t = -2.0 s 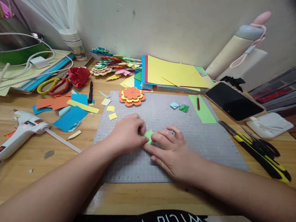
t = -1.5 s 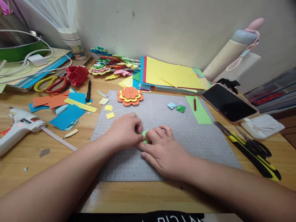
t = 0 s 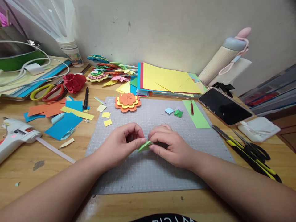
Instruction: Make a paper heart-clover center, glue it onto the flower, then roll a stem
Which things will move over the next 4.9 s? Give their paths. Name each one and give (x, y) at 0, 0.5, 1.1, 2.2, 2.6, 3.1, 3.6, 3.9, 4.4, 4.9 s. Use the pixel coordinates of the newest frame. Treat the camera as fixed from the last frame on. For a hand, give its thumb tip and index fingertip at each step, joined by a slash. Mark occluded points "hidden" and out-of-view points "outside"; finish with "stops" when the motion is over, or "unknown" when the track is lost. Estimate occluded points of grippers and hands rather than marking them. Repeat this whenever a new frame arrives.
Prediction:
small light green folded paper: (145, 146) (150, 159) (152, 163) (158, 150) (158, 146) (148, 137) (147, 144) stops
left hand: (147, 139)/(142, 142) (148, 153)/(144, 160) (148, 161)/(139, 166) (153, 156)/(142, 163) (151, 154)/(151, 152) (143, 140)/(140, 148) (145, 147)/(141, 151) (144, 150)/(141, 154) (145, 145)/(140, 151) (143, 145)/(139, 149)
right hand: (151, 146)/(153, 150) (152, 155)/(160, 162) (153, 160)/(160, 167) (153, 153)/(161, 160) (154, 147)/(157, 153) (155, 144)/(152, 145) (151, 146)/(152, 151) (151, 149)/(151, 152) (150, 145)/(152, 149) (151, 143)/(154, 147)

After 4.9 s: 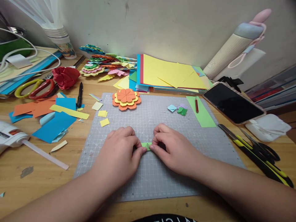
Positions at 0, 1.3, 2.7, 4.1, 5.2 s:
small light green folded paper: (147, 146) (148, 146) (147, 147) (156, 160) (156, 166)
left hand: (144, 147)/(139, 152) (135, 142)/(145, 147) (135, 143)/(146, 147) (157, 152)/(149, 167) (157, 160)/(143, 172)
right hand: (153, 144)/(156, 149) (159, 165)/(159, 169) (156, 179)/(153, 178) (156, 160)/(160, 166) (156, 175)/(159, 173)

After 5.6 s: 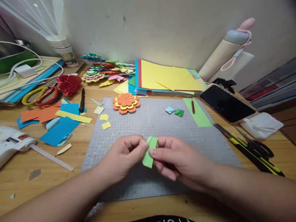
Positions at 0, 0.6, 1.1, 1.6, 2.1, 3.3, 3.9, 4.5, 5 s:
small light green folded paper: (150, 152) (149, 140) (145, 147) (146, 147) (144, 146) (146, 149) (147, 153) (145, 144) (145, 143)
left hand: (151, 145)/(140, 159) (146, 145)/(144, 149) (142, 144)/(137, 152) (145, 143)/(140, 148) (142, 141)/(137, 147) (145, 144)/(140, 154) (147, 147)/(142, 156) (141, 140)/(136, 149) (144, 138)/(140, 146)
right hand: (146, 154)/(155, 160) (147, 137)/(152, 146) (145, 142)/(148, 149) (145, 143)/(148, 150) (145, 143)/(149, 149) (144, 143)/(150, 153) (144, 150)/(152, 156) (145, 141)/(147, 149) (147, 141)/(149, 147)

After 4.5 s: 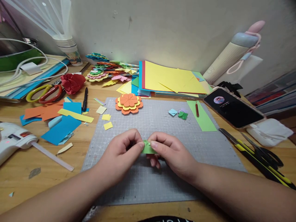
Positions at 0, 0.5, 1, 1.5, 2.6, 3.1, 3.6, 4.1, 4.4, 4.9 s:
left hand: (144, 142)/(139, 151) (147, 141)/(143, 149) (149, 146)/(146, 154) (150, 146)/(149, 146) (150, 147)/(147, 151) (150, 142)/(147, 146) (149, 143)/(146, 147) (150, 141)/(145, 149) (149, 142)/(142, 149) (151, 145)/(147, 151)
right hand: (149, 144)/(150, 153) (151, 143)/(152, 150) (150, 144)/(153, 148) (150, 141)/(152, 147) (151, 146)/(155, 155) (151, 144)/(154, 151) (151, 145)/(156, 153) (150, 144)/(154, 153) (149, 147)/(154, 155) (152, 143)/(153, 151)

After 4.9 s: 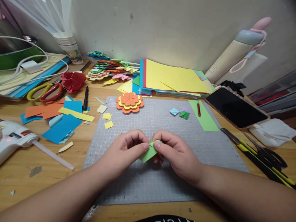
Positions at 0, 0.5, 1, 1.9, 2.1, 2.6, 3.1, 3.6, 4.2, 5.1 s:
small light green folded paper: (150, 152) (153, 157) (152, 157) (151, 161) (150, 160) (150, 158) (149, 158) (150, 157) (148, 157) (150, 153)
left hand: (152, 145)/(148, 150) (155, 154)/(148, 160) (154, 154)/(146, 163) (152, 156)/(142, 164) (151, 156)/(143, 162) (153, 152)/(143, 160) (153, 152)/(144, 159) (153, 153)/(144, 160) (154, 152)/(145, 158) (152, 145)/(147, 152)
right hand: (153, 143)/(155, 151) (152, 149)/(157, 156) (150, 149)/(157, 156) (151, 153)/(157, 160) (150, 152)/(155, 159) (149, 149)/(153, 156) (149, 150)/(153, 157) (149, 150)/(154, 156) (148, 148)/(153, 156) (151, 145)/(155, 153)

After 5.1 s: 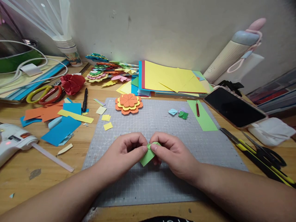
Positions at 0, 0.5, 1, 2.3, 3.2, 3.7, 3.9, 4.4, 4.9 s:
small light green folded paper: (149, 154) (153, 148) (157, 149) (160, 150) (159, 152) (158, 152) (157, 155) (156, 152) (154, 147)
left hand: (150, 146)/(146, 153) (150, 144)/(145, 152) (150, 144)/(146, 151) (154, 150)/(151, 152) (154, 152)/(148, 157) (152, 147)/(146, 154) (152, 151)/(145, 163) (151, 152)/(144, 163) (150, 151)/(145, 158)
right hand: (150, 146)/(154, 154) (148, 145)/(154, 155) (150, 147)/(155, 154) (153, 148)/(159, 154) (152, 151)/(161, 157) (149, 150)/(158, 156) (148, 151)/(156, 158) (147, 154)/(158, 161) (149, 151)/(154, 159)

